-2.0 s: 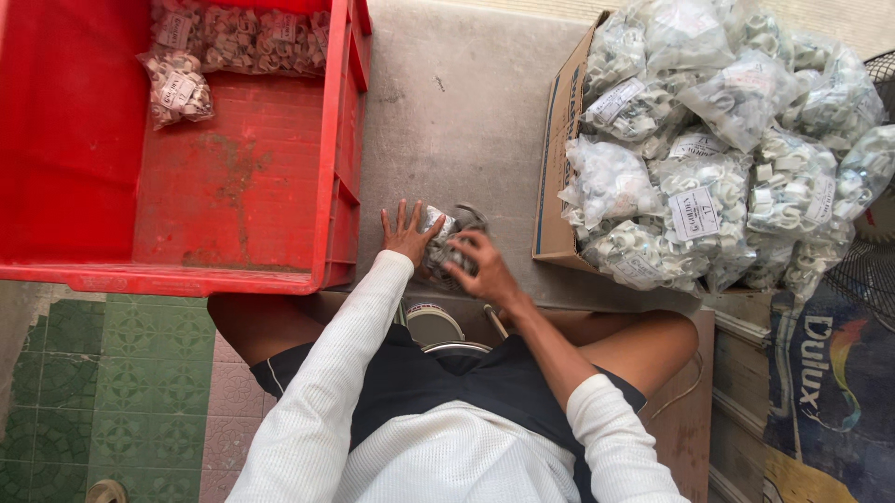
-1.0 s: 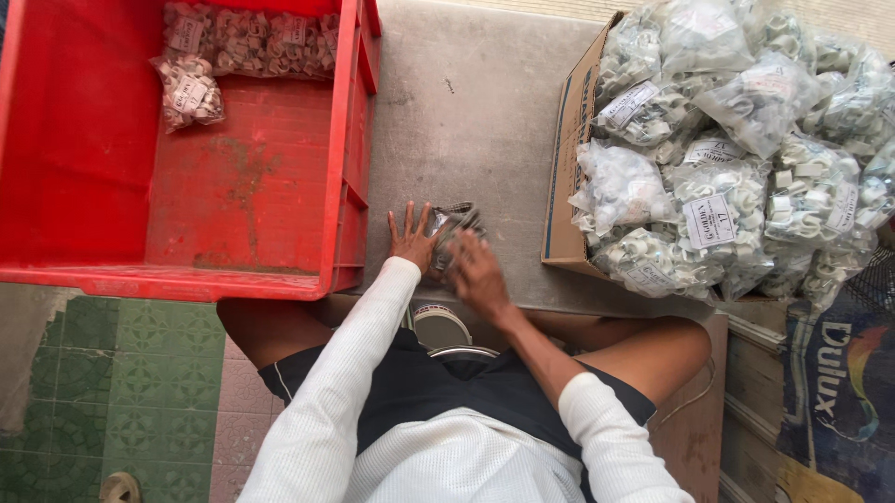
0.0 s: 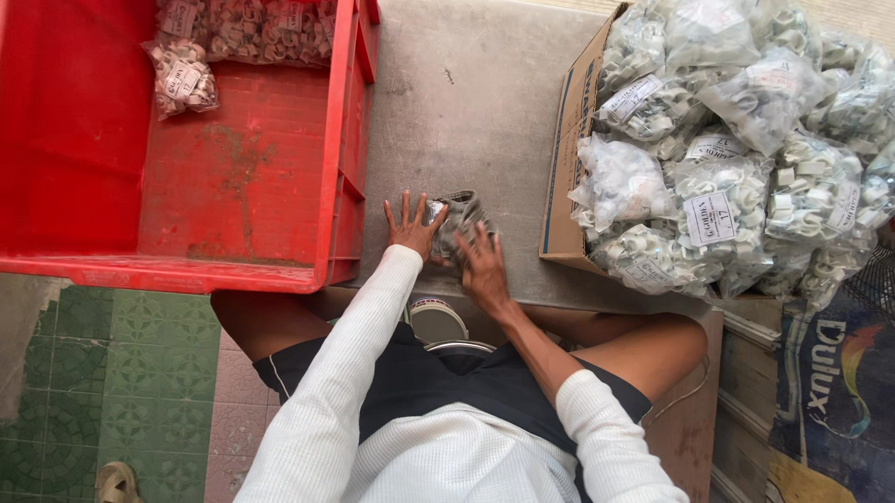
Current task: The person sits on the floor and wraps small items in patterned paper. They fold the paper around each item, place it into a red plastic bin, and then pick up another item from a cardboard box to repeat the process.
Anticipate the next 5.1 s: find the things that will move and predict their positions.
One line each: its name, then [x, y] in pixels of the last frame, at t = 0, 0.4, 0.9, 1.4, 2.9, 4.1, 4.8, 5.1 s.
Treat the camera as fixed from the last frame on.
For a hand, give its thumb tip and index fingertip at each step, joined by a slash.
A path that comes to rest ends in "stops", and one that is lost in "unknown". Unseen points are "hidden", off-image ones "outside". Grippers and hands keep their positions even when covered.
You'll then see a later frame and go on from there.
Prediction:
checkered cloth rag: [463, 221] [462, 223] [472, 196] [474, 195] [461, 219] [468, 217] [466, 222] [465, 191]
left hand: [447, 268]/[446, 208] [447, 265]/[446, 205] [447, 263]/[447, 208] [449, 265]/[448, 207] [438, 246]/[442, 209] [445, 261]/[445, 204] stops
right hand: [463, 254]/[451, 234] [477, 227]/[473, 203] [467, 216]/[474, 199] [475, 202]/[479, 186] [454, 266]/[453, 235] [465, 257]/[457, 230] [461, 250]/[457, 226] [459, 208]/[461, 191]

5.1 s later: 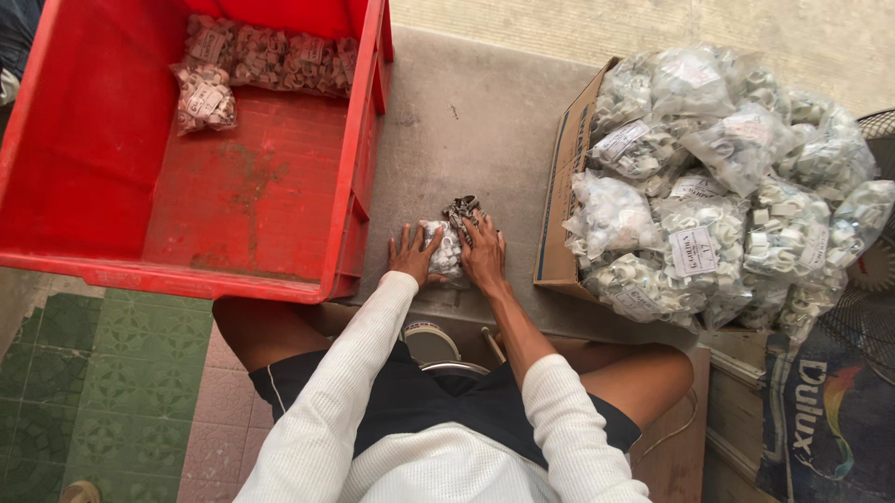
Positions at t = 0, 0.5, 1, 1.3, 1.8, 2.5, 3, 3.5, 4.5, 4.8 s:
checkered cloth rag: [464, 218] [468, 220] [474, 239] [489, 226] [489, 231] [465, 251] [478, 230] [476, 230] [476, 225] [472, 239]
left hand: [444, 281]/[442, 230] [444, 283]/[442, 232] [442, 281]/[439, 231] [452, 275]/[441, 232] [440, 276]/[448, 237] [439, 258]/[438, 236] [439, 292]/[439, 239] stops
right hand: [458, 234]/[461, 218] [459, 231]/[465, 219] [467, 259]/[472, 241] [481, 243]/[485, 226] [473, 257]/[479, 236] [444, 293]/[445, 269] [457, 250]/[461, 232] [459, 247]/[465, 225] [457, 252]/[462, 227] [452, 271]/[452, 249]

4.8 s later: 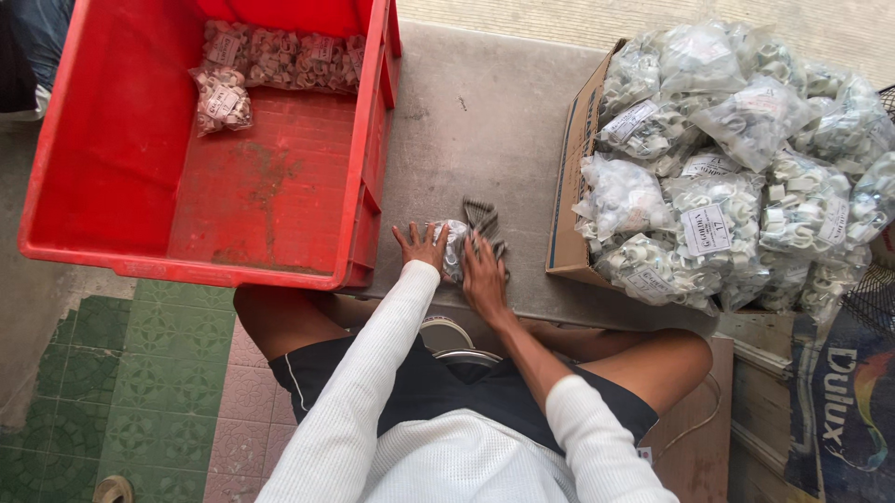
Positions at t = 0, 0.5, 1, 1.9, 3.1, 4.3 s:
checkered cloth rag: [482, 228] [508, 236] stops
clear bag of white cable clips: [452, 247] [451, 248] [453, 231] [456, 223] [266, 85] [261, 93]
left hand: [445, 281]/[447, 228] [448, 290]/[445, 232] [447, 247]/[434, 211] [439, 249]/[452, 203] [275, 132]/[257, 65] [267, 127]/[258, 93]
right hand: [463, 259]/[463, 238] [458, 285]/[452, 239] [468, 233]/[465, 222] [470, 253]/[462, 202] [296, 116]/[257, 50] [298, 119]/[259, 74]

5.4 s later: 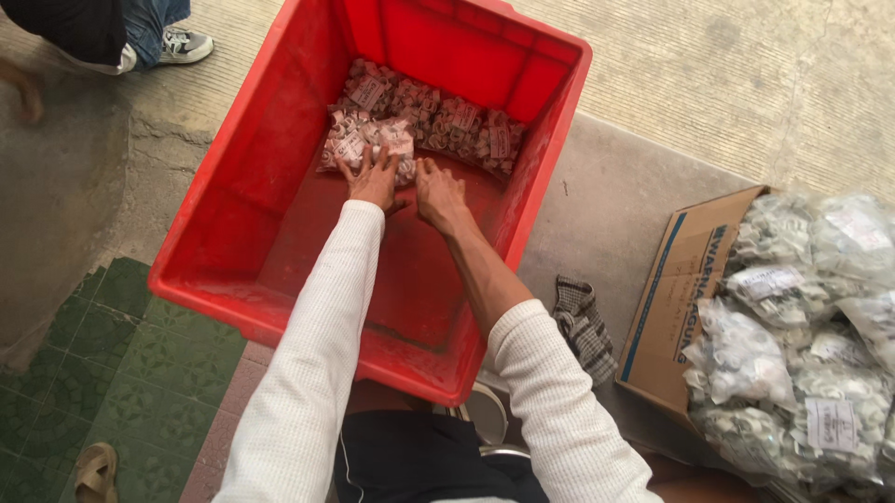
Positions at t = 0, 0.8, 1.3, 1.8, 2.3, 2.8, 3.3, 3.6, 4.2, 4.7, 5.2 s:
checkered cloth rag: [582, 330] [582, 330] [582, 330] [582, 330] [582, 330] [582, 330] [570, 310] [579, 364] [544, 325] [546, 316] [555, 321]
clear bag of white cable clips: [394, 147] [405, 166] stops
clear bag of white cable clips: [741, 355] [741, 355] [734, 339] [721, 332] [700, 334] [545, 304] [539, 317] [534, 323] [524, 326] [527, 330] [531, 332]
left hand: [391, 189]/[398, 156] [622, 250]/[636, 230] [682, 390]/[752, 338] [690, 373]/[737, 332] [691, 362]/[740, 334] [525, 341]/[549, 324] [537, 347]/[529, 299] [513, 351]/[533, 309] [520, 349]/[530, 311] [516, 361]/[534, 305] [519, 357]/[537, 307]
right hand: [423, 191]/[417, 162] [617, 267]/[641, 228] [723, 369]/[747, 346] [737, 354]/[735, 333] [704, 328]/[700, 314] [547, 333]/[548, 318] [567, 369]/[574, 323] [582, 364]/[588, 366] [541, 342]/[560, 323] [563, 328]/[568, 306] [569, 338]/[572, 314]

